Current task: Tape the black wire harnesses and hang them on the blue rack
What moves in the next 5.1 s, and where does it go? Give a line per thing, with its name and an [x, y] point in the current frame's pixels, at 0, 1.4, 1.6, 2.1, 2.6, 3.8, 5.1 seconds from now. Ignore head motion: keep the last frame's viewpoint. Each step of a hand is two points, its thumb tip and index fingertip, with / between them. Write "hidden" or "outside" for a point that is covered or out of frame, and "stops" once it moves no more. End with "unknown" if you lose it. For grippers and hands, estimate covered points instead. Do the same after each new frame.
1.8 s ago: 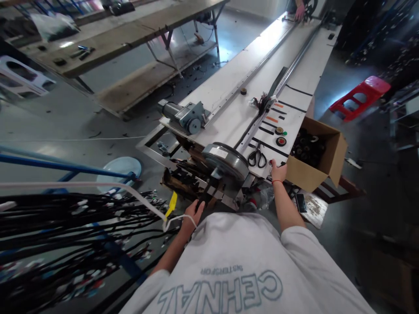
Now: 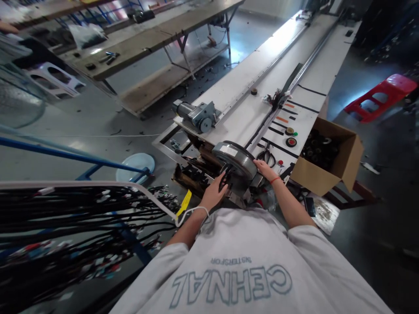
black-handled scissors: [266, 155] [269, 192] [273, 175] [264, 160] stops
left hand: [226, 185]/[225, 173] [219, 169]/[221, 178] [215, 172]/[218, 167] [233, 173]/[230, 177] [219, 188]/[216, 193] [222, 183]/[222, 191] [215, 174]/[218, 180]

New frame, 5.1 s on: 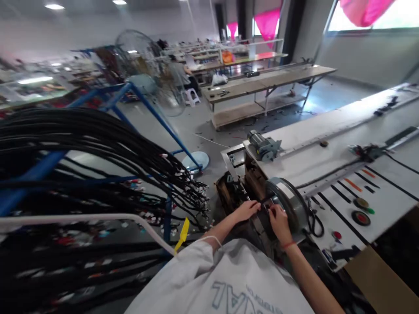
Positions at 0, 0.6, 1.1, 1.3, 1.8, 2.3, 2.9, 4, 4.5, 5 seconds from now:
black wire harness: [308, 184] [315, 190] [311, 189] stops
left hand: [260, 204]/[259, 211] [260, 222]/[260, 220] [248, 230]/[245, 234] [247, 230]/[244, 234] [254, 226]/[251, 230] [240, 234]/[236, 233] [223, 232]/[222, 227] [248, 223]/[249, 232] [249, 230]/[249, 235] [246, 233]/[250, 226]
right hand: [270, 209]/[269, 209] [258, 209]/[255, 202] [338, 233]/[354, 247] stops

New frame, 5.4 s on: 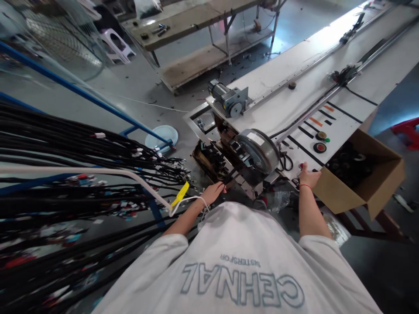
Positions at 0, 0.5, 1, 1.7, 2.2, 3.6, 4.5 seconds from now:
left hand: [225, 185]/[225, 190] [222, 190]/[224, 190] [226, 184]/[227, 184] [240, 166]/[241, 172] [236, 184]/[233, 186] [233, 176]/[232, 183] [238, 170]/[234, 161]

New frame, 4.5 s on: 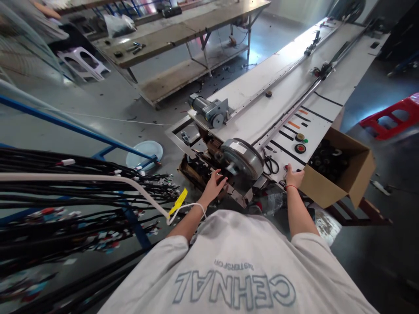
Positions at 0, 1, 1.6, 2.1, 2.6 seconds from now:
black wire harness: [266, 134] [265, 132] [269, 129] stops
left hand: [225, 179]/[221, 171] [214, 196]/[213, 198] [226, 181]/[225, 181] [215, 198]/[213, 200] [211, 194]/[208, 195]

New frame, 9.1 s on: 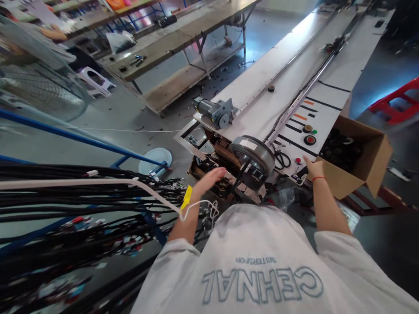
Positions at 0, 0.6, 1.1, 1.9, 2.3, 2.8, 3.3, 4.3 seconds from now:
left hand: [228, 175]/[229, 173] [237, 189]/[233, 197] [232, 191]/[229, 197] [234, 192]/[230, 198] [232, 192]/[230, 197] [232, 181]/[232, 184] [239, 181]/[237, 183] [236, 174]/[241, 180]
right hand: [305, 157]/[318, 160] [301, 157]/[308, 164] [336, 160]/[309, 151] [305, 159]/[311, 163] [297, 159]/[310, 164] [297, 159]/[309, 163] [298, 159]/[310, 163] [301, 158]/[309, 164]

